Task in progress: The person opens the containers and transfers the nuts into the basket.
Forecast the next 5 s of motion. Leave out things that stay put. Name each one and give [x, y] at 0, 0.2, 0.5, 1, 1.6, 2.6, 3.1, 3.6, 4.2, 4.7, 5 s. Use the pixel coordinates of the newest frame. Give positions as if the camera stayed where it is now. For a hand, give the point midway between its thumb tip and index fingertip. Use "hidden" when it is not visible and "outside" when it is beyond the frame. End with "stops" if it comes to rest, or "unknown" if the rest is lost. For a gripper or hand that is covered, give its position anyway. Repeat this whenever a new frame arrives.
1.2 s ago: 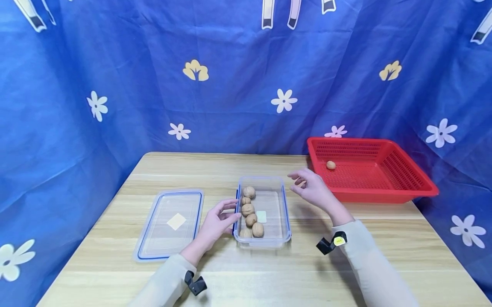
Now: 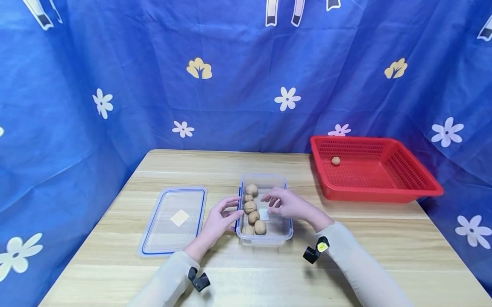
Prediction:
light brown walnut: [260, 228] [260, 228] [260, 228] [260, 228] [261, 229] [261, 225] [264, 218] [267, 210] [279, 197] [298, 185] [311, 182]
right hand: [252, 208] [250, 214] [248, 223] [248, 229] [248, 232] [248, 228] [249, 221] [253, 213] [265, 199] [284, 188] [297, 183]

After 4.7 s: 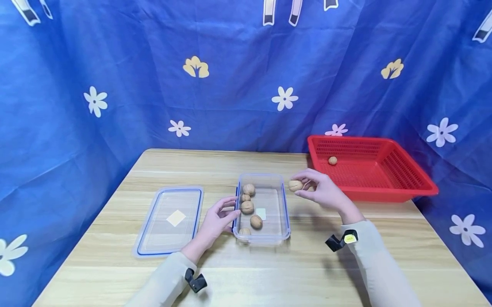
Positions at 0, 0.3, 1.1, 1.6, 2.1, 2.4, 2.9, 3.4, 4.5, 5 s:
light brown walnut: [295, 185] [308, 182] [338, 169] [338, 174] stops
right hand: [282, 188] [294, 183] [325, 169] [331, 170] [330, 171] [331, 169] [323, 166] [316, 168] [279, 190] [262, 201]

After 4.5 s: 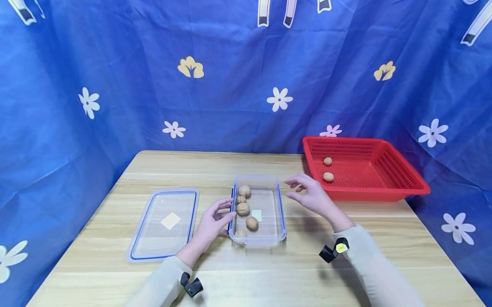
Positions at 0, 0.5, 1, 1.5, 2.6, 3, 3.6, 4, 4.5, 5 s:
brown walnut: [252, 223] [252, 223] [252, 223] [252, 223] [253, 225] [253, 226] [252, 221] [252, 216] [257, 209] [263, 202]
right hand: [273, 190] [257, 201] [246, 209] [241, 213] [238, 225] [238, 227] [237, 223] [237, 218] [242, 211] [249, 203]

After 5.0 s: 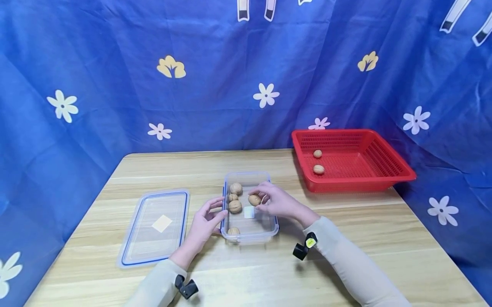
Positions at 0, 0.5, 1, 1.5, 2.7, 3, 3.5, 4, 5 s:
brown walnut: [254, 200] [263, 192] [274, 186] [291, 177] [335, 164] [339, 164] [338, 165] [308, 158] [308, 158]
right hand: [240, 202] [249, 194] [260, 188] [276, 179] [320, 164] [324, 163] [326, 164] [326, 165] [315, 163]

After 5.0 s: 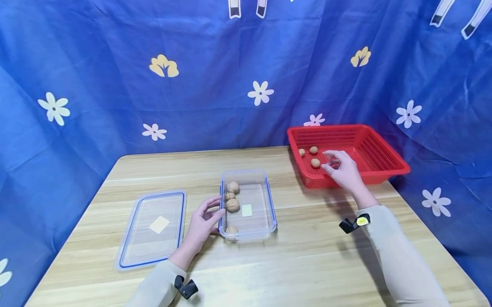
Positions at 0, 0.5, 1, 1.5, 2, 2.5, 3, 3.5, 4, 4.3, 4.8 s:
right hand: [311, 160] [300, 163] [288, 169] [272, 179] [259, 187] [249, 193] [240, 199] [229, 207] [222, 215] [219, 221] [218, 229]

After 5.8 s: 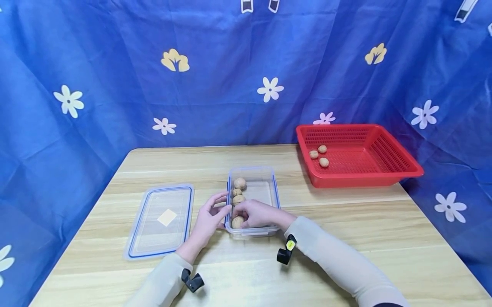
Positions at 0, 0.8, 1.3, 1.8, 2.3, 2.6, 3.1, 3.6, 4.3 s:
pale ridged walnut: [238, 223] [238, 220] [244, 215] [251, 205] [258, 196] [263, 192] [273, 184] [288, 177] [313, 164]
right hand: [225, 226] [224, 223] [228, 217] [236, 207] [242, 198] [247, 194] [257, 187] [272, 178] [299, 163]

